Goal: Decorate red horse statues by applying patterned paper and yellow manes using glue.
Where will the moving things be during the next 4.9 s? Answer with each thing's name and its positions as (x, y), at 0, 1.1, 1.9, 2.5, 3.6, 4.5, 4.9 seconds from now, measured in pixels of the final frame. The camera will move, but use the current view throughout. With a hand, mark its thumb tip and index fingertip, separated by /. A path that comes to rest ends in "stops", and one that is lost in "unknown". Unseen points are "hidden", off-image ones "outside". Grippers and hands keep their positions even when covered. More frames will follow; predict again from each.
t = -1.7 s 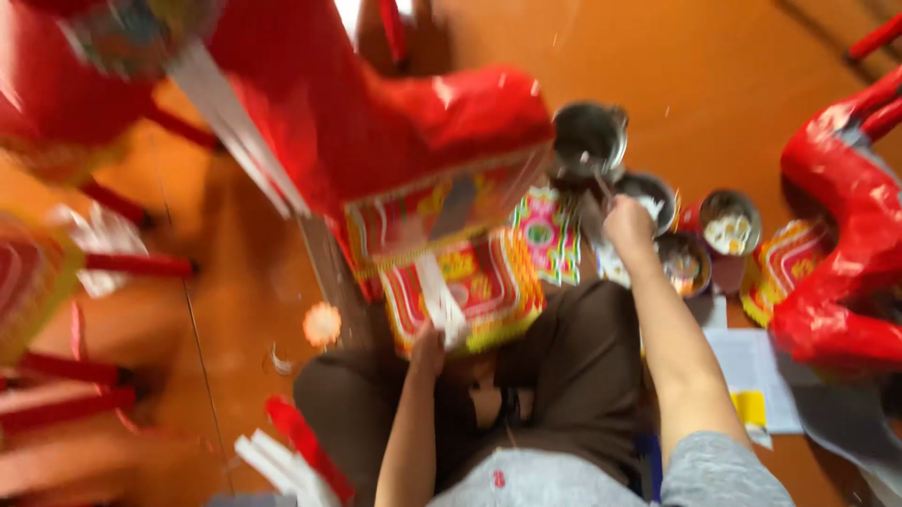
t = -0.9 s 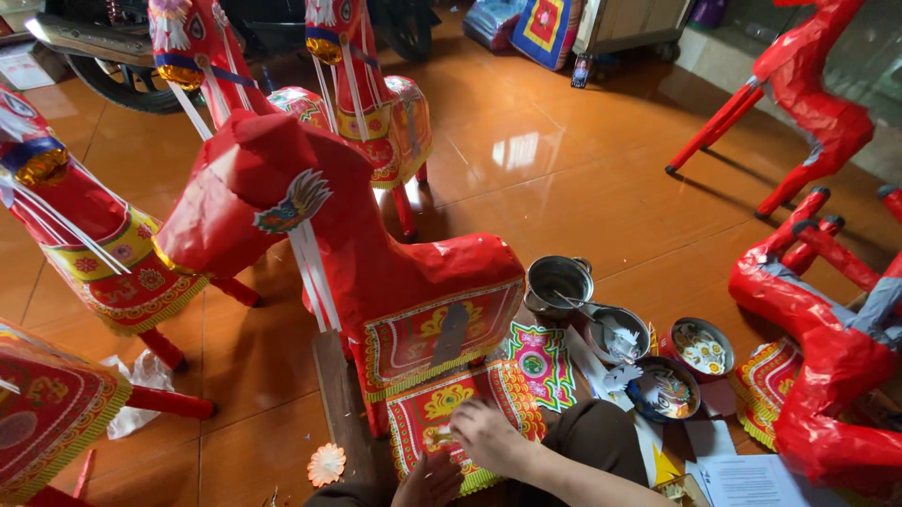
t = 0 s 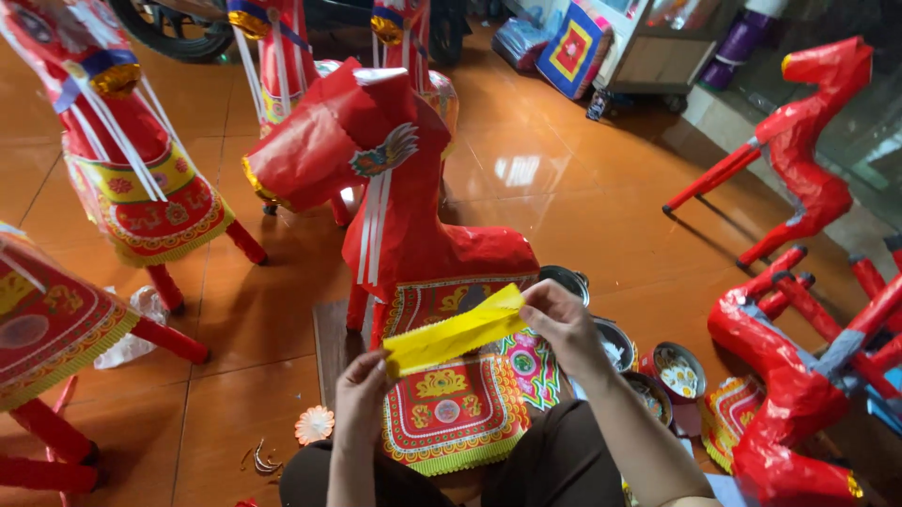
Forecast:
yellow paper mane: (454, 332) (459, 57) (458, 69) (453, 88) (433, 98) (423, 102) (418, 102)
left hand: (386, 365)/(385, 354) (367, 47)/(355, 28) (366, 67)/(362, 58) (371, 68)/(371, 61) (362, 67)/(367, 64) stops
right hand: (521, 309)/(523, 306) (539, 55)/(530, 34) (533, 80)/(532, 64) (517, 112)/(513, 100) (490, 138)/(489, 133) (460, 170)/(456, 166) (439, 176)/(434, 168)

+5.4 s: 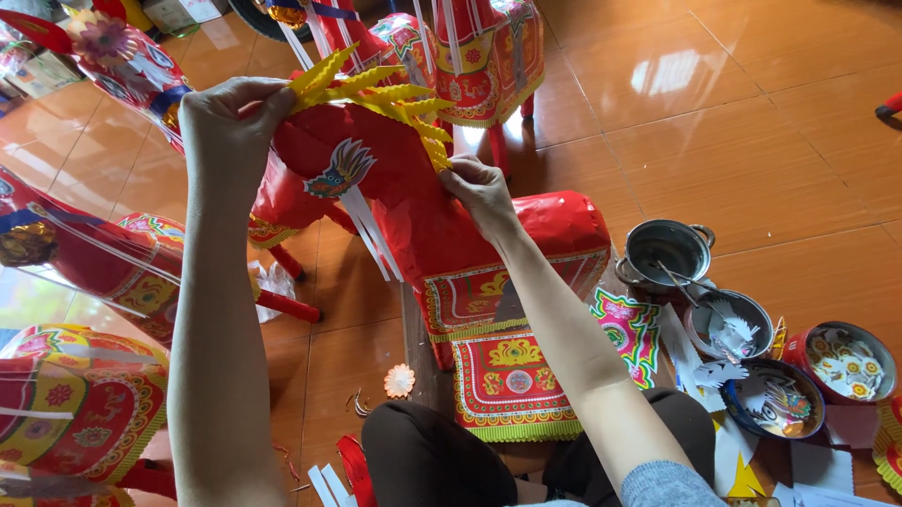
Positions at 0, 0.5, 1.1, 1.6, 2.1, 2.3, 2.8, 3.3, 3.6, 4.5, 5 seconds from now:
left hand: (290, 90)/(293, 86) (293, 90)/(297, 87) (293, 91)/(298, 87) (293, 89)/(300, 84) (294, 91)/(299, 87) (293, 90)/(298, 84) (295, 91)/(299, 87) (292, 92)/(297, 86) (294, 95)/(299, 86) (298, 95)/(300, 90) (239, 71)/(251, 65)
right hand: (442, 174)/(438, 169) (451, 149)/(462, 100) (439, 148)/(452, 100) (425, 131)/(434, 95) (430, 140)/(442, 103) (431, 144)/(442, 107) (438, 159)/(445, 125) (444, 175)/(450, 144) (443, 170)/(434, 158) (450, 158)/(433, 148) (522, 283)/(510, 277)

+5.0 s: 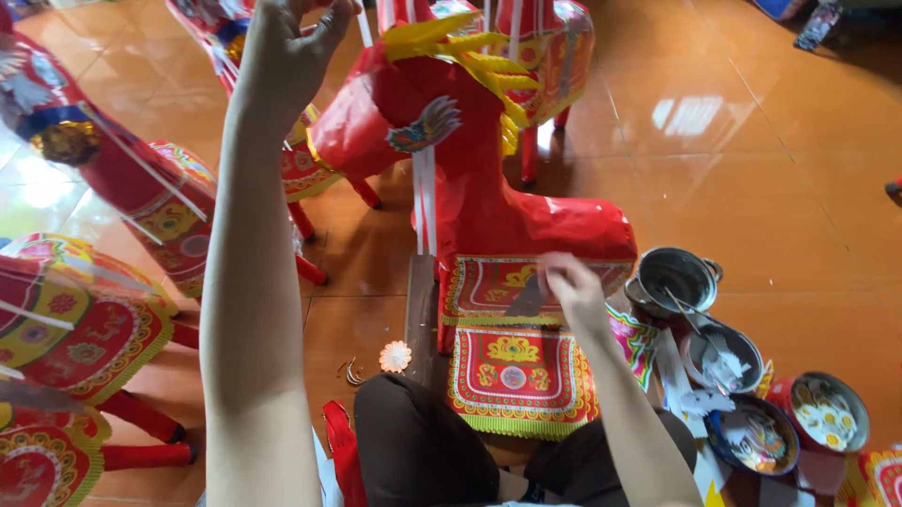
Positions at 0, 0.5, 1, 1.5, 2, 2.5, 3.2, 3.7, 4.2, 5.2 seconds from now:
red paper horse statue: (486, 211) (486, 211) (486, 211) (486, 211) (495, 214) (552, 200) (565, 224) (522, 230) (521, 244) (501, 224)
yellow paper mane: (472, 59) (473, 59) (517, 64) (556, 69) stops
wooden glue swab stick: (685, 313) (685, 313) (685, 313) (685, 313) (685, 313) (685, 313) (685, 313) (685, 313) (685, 313) (659, 294)
left hand: (355, 1)/outside (393, 40)/(393, 36) unknown
right hand: (551, 274)/(540, 267) (631, 401)/(618, 389) (627, 399)/(618, 385) (628, 396)/(620, 381) (607, 406)/(612, 405) (503, 374)/(497, 363) (469, 244)/(486, 241) (530, 299)/(532, 275) (556, 272)/(574, 248) (665, 323)/(663, 316)

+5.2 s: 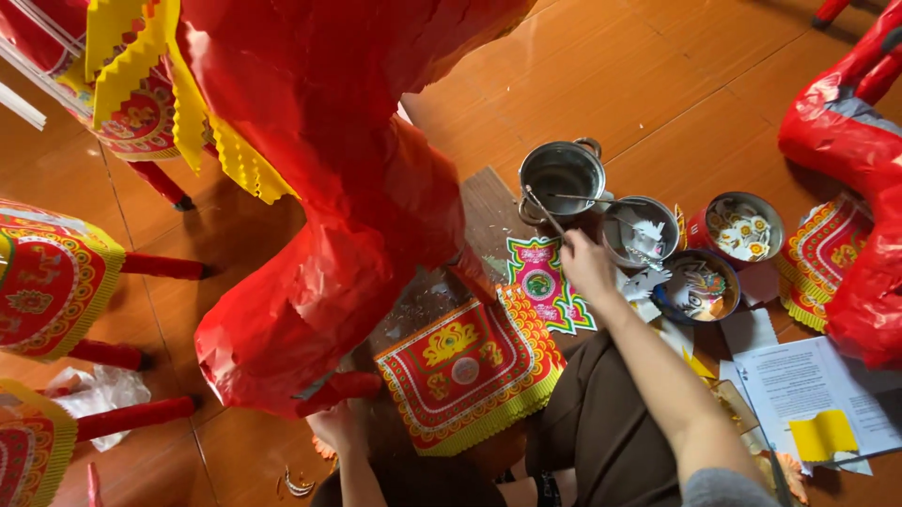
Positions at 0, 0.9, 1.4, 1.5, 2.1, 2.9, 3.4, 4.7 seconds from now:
red paper horse statue: (345, 239) (366, 235) (364, 239) (364, 241) (363, 245) (383, 234) (374, 235) (354, 250)
wooden glue swab stick: (550, 218) (503, 202) (432, 159) (430, 182) (457, 141) (328, 389) (449, 337) (457, 273)
left hand: (340, 392)/(333, 391) (371, 388)/(353, 377) (368, 380)/(356, 381) stops
right hand: (570, 247)/(564, 239) (538, 300)/(519, 296) (482, 282)/(462, 265) (482, 284)/(461, 269) (500, 231)/(488, 213) (363, 420)/(365, 413) (444, 363)/(440, 359) (471, 317)/(466, 314)

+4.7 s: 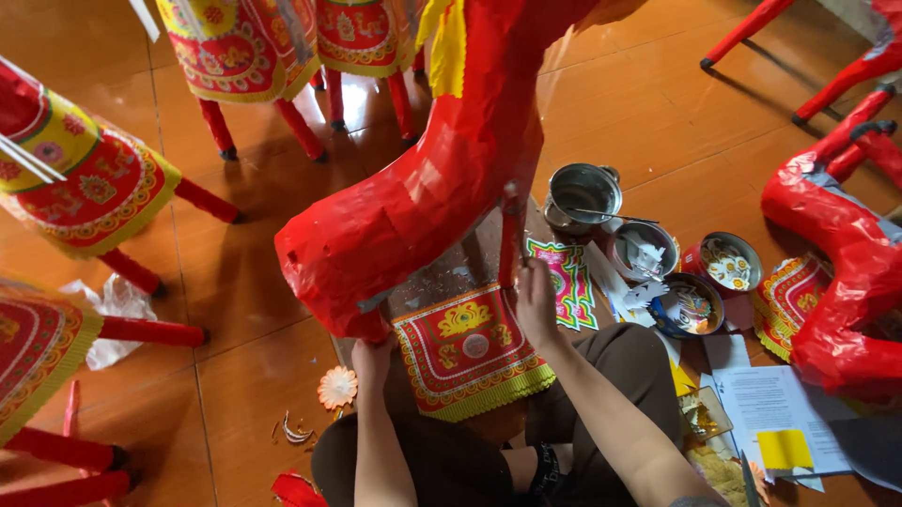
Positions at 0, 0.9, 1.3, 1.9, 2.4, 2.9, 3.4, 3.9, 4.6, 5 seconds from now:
red paper horse statue: (430, 197) (422, 194) (412, 203) stops
wooden glue swab stick: (517, 232) (582, 222) (592, 208) (563, 216) (553, 222) (580, 220) (508, 354) (496, 322) (490, 325) (506, 355)
left hand: (398, 335)/(381, 335) (398, 335)/(381, 335) (395, 335)/(378, 345) (392, 362)/(385, 376) (469, 390)/(432, 348) (468, 392)/(431, 354) (469, 403)/(428, 358) stops
right hand: (524, 272)/(517, 270) (583, 242)/(582, 239) (603, 231)/(601, 230) (571, 244)/(565, 238) (560, 248)/(557, 243) (586, 265)/(582, 255) (532, 351)/(523, 349) (529, 330)/(523, 327) (516, 329)/(514, 321) (540, 351)/(535, 347)

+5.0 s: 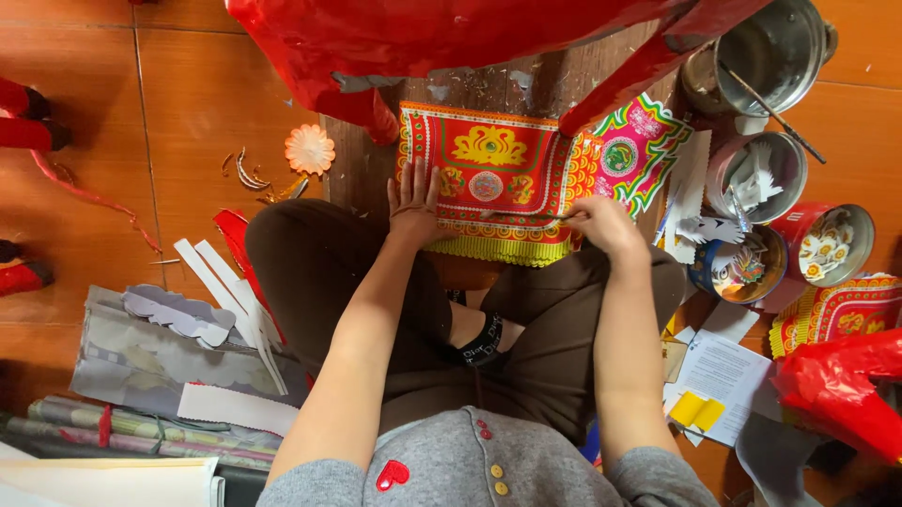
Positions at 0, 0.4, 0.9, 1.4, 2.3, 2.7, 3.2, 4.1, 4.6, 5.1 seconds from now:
wooden glue swab stick: (528, 215) (760, 107) (755, 115) stops
bunch of white paper strips: (230, 293) (230, 293) (230, 293) (230, 292) (274, 272) (253, 277) (213, 244) (332, 143) outside hidden
left hand: (459, 237)/(437, 169) (457, 229)/(440, 166) (464, 217)/(441, 163) (197, 283)/(198, 285) (250, 275)/(242, 274) (249, 274)/(238, 269) (266, 285)/(260, 275) (386, 140)/(360, 152) unknown
right hand: (568, 232)/(564, 224) (714, 148)/(707, 141) (687, 213)/(679, 204) (677, 256)/(676, 241) (656, 246)/(658, 238) (679, 243)/(678, 228) (687, 255)/(686, 238) (691, 245)/(684, 227) (692, 232)/(684, 214) (690, 222)/(679, 204)

